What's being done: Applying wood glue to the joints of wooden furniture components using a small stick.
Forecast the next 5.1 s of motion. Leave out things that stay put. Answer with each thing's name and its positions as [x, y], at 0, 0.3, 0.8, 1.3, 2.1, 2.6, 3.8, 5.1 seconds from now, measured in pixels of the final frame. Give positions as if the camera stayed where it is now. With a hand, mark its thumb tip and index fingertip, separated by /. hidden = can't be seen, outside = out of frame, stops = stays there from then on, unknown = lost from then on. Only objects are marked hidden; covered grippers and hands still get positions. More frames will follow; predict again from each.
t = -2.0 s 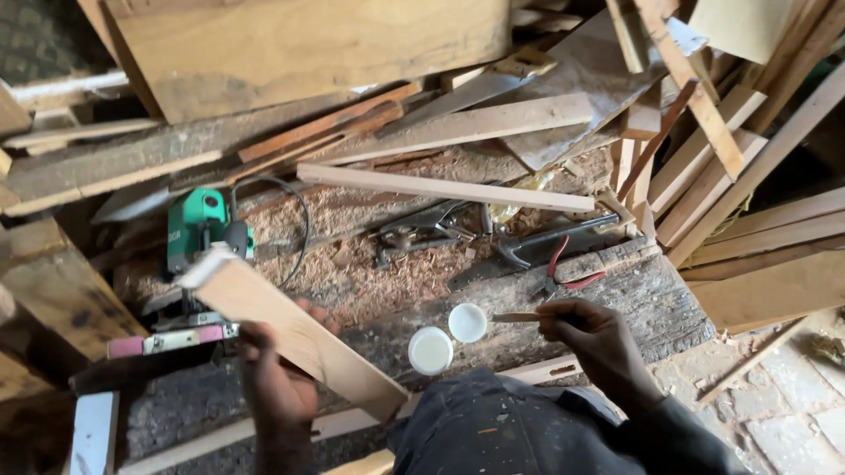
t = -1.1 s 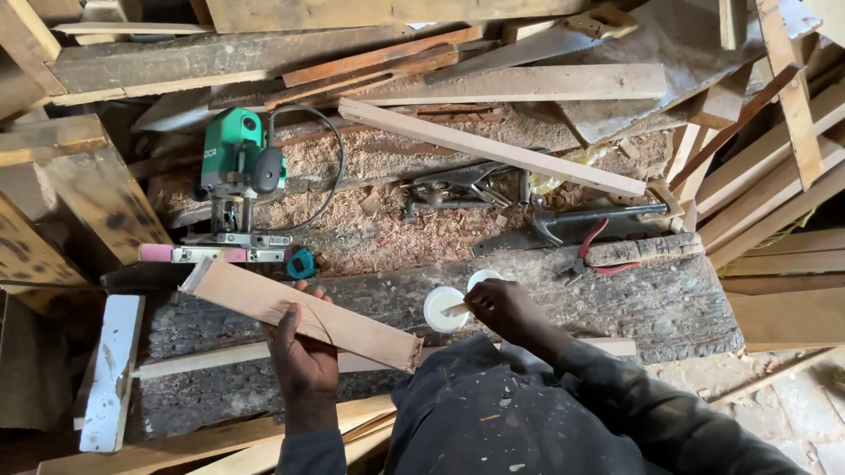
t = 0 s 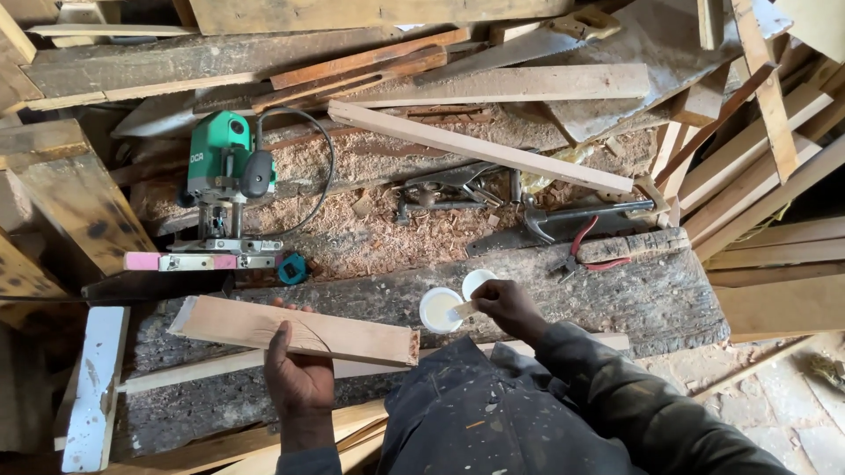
flat wooden board with tenons and pencil mark: [296, 331] [297, 335] [307, 331] [319, 311] [315, 308] [312, 305] [318, 309] [316, 323]
small flat wooden glue stick: [463, 310] [471, 305] [477, 303] [481, 305] [455, 326] [458, 310] [477, 300] [472, 305]
left hand: [287, 326]/[276, 304] [284, 326]/[263, 309] [302, 321]/[290, 296] [301, 295]/[299, 281] [296, 287]/[289, 280] [294, 284]/[288, 272] [296, 287]/[296, 271] [294, 307]/[296, 288]
right hand: [474, 305]/[474, 306] [484, 300]/[483, 299] [491, 301]/[489, 301] [506, 299]/[495, 292] [490, 349]/[477, 335] [489, 338]/[478, 323] [504, 306]/[494, 297] [485, 300]/[484, 294]

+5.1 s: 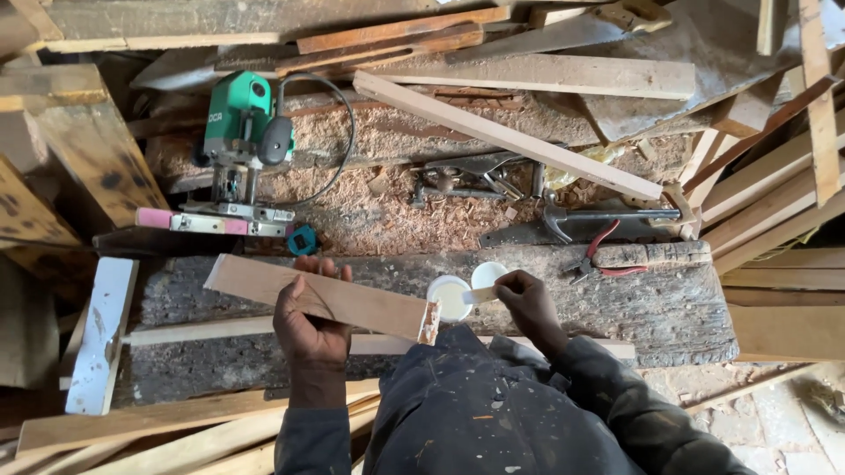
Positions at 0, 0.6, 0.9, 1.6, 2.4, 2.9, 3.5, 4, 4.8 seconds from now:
flat wooden board with tenons and pencil mark: [323, 298] [333, 302] [340, 306] [352, 393] outside outside outside outside outside
small flat wooden glue stick: [481, 296] [499, 295] [488, 325] [529, 464] outside [533, 362] [468, 299] [456, 306] [454, 293]
left hand: [303, 280]/[306, 261] [296, 276]/[307, 261] [303, 285]/[312, 263] [314, 388]/[315, 353] outside/[226, 440] outside outside outside outside/[327, 453]
right hand: [495, 292]/[495, 286] [521, 294]/[516, 283] [522, 329]/[522, 320] outside/[558, 470] outside [560, 351]/[556, 335] [478, 290]/[475, 285] [456, 302]/[454, 296] [457, 290]/[456, 285]

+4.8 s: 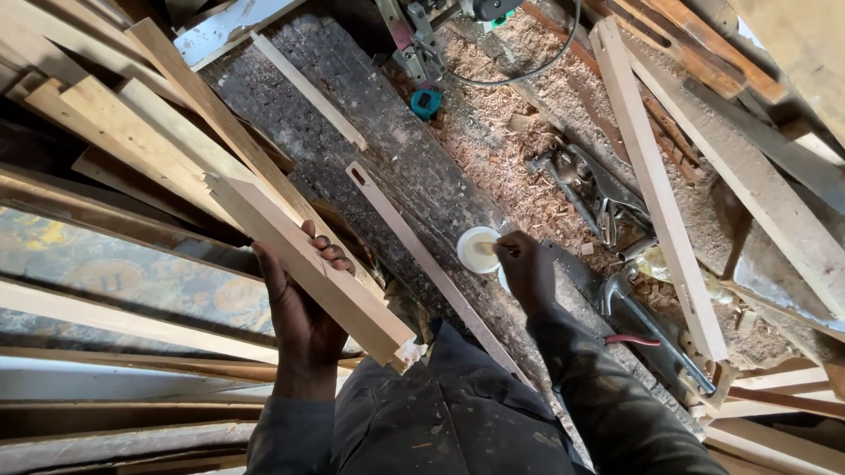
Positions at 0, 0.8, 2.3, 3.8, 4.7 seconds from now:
flat wooden board with tenons and pencil mark: [314, 270] [323, 264] [362, 242] [376, 240] [386, 249]
small flat wooden glue stick: [487, 247] [501, 258] [541, 265] [499, 359] [566, 363]
left hand: [253, 249]/[311, 225] [262, 246]/[315, 228] [358, 209]/[345, 216] [375, 214]/[345, 215] [383, 224]/[377, 206]
right hand: [492, 247]/[495, 244] [516, 256]/[520, 253] [563, 274]/[560, 260] [524, 405]/[522, 395] [595, 400]/[599, 408]

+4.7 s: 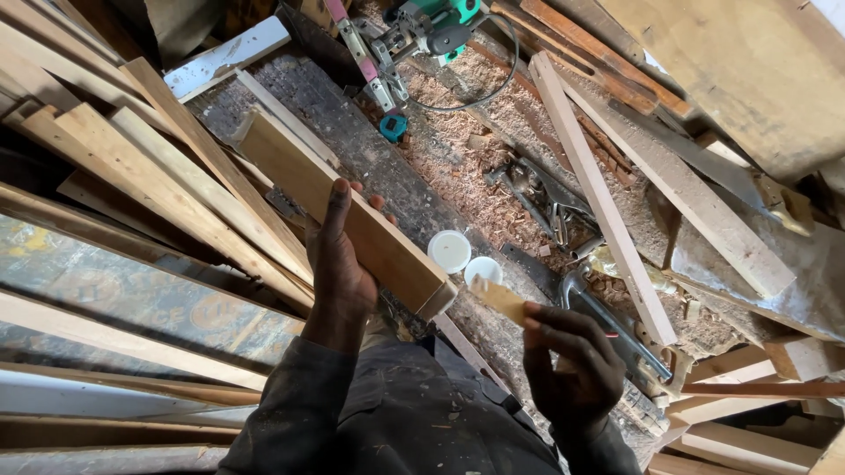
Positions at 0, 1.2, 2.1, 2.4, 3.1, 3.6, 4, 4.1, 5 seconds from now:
flat wooden board with tenons and pencil mark: [346, 214] [346, 219] [383, 194] [388, 187] [358, 184] [310, 205] [301, 210] [301, 208] [316, 203]
small flat wooden glue stick: [499, 298] [445, 270] [484, 275] [492, 283] [514, 257] [472, 260] [470, 262] [470, 260] [476, 265]
left hand: [341, 186]/[338, 181] [322, 177]/[335, 184] [369, 155]/[376, 165] [379, 153]/[383, 162] [368, 179]/[364, 164] [326, 203]/[315, 197] [314, 207]/[301, 199] [317, 206]/[300, 196] [337, 202]/[317, 187]
right hand: [525, 328]/[527, 331] [451, 302]/[456, 297] [517, 273]/[511, 266] [527, 277]/[519, 274] [539, 256]/[534, 250] [483, 259]/[485, 256] [478, 261]/[482, 260] [478, 259]/[480, 259] [493, 263]/[493, 265]

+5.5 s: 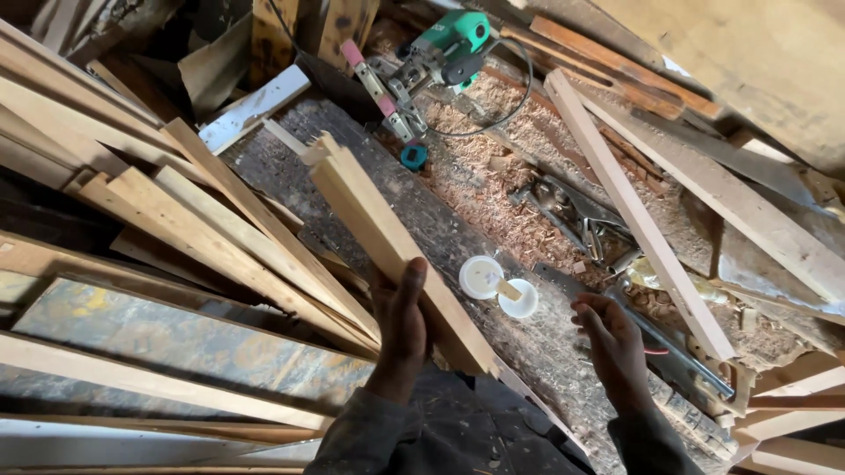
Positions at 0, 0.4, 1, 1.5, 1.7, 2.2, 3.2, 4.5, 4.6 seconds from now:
flat wooden board with tenons and pencil mark: [399, 253] [520, 339] [597, 408] outside outside outside outside outside outside
long wooden rail with mortise slots: [510, 377] [510, 377] [510, 377] [510, 377] [510, 377] [510, 377] [493, 281] [460, 303] [457, 306]
left hand: [420, 263]/[399, 239] [509, 313]/[526, 290] [603, 416]/[613, 366] [464, 373]/[465, 380] [472, 366]/[470, 376] [486, 389]/[490, 402] [468, 310]/[443, 306] [474, 309]/[456, 300] [476, 308]/[458, 301]
right hand: [582, 309]/[573, 305] [643, 359]/[620, 334] [567, 341]/[551, 331] [551, 428]/[584, 426] [570, 425]/[552, 452] [574, 432]/[550, 449] [556, 424]/[530, 431] [551, 395]/[524, 407] [549, 395]/[524, 410]

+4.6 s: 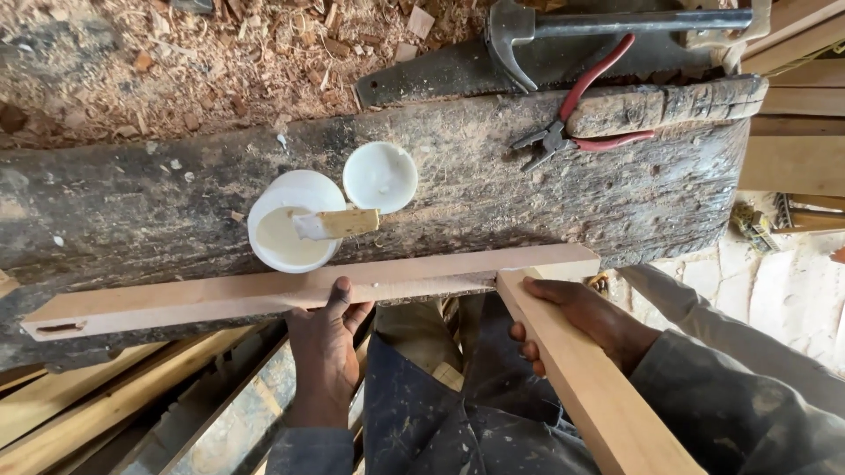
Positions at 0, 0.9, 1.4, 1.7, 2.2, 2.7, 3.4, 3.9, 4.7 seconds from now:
flat wooden board with tenons and pencil mark: [594, 380] [584, 353] [579, 364] [591, 397] stops
small flat wooden glue stick: [338, 223] [338, 223] [338, 223] [338, 223] [338, 223] [357, 212] [315, 246] [276, 277] [351, 246]
long wooden rail with mortise slots: [319, 288] [326, 246] [350, 242] [364, 231] [364, 231] [364, 231] [314, 285] [306, 322] [306, 322]
left hand: [342, 277]/[316, 270] [340, 281]/[308, 277] [341, 329]/[289, 333] [292, 393]/[277, 361] [167, 424]/[177, 409] outside/[42, 460] [315, 323]/[288, 283] [221, 348]/[224, 301] outside
right hand: [521, 279]/[506, 316] [583, 288]/[570, 289] [637, 363]/[623, 319] [836, 249]/[823, 209] [412, 289]/[386, 218] [377, 213]/[391, 189] [283, 269]/[271, 258] [293, 253]/[292, 243] [379, 231]/[389, 215]

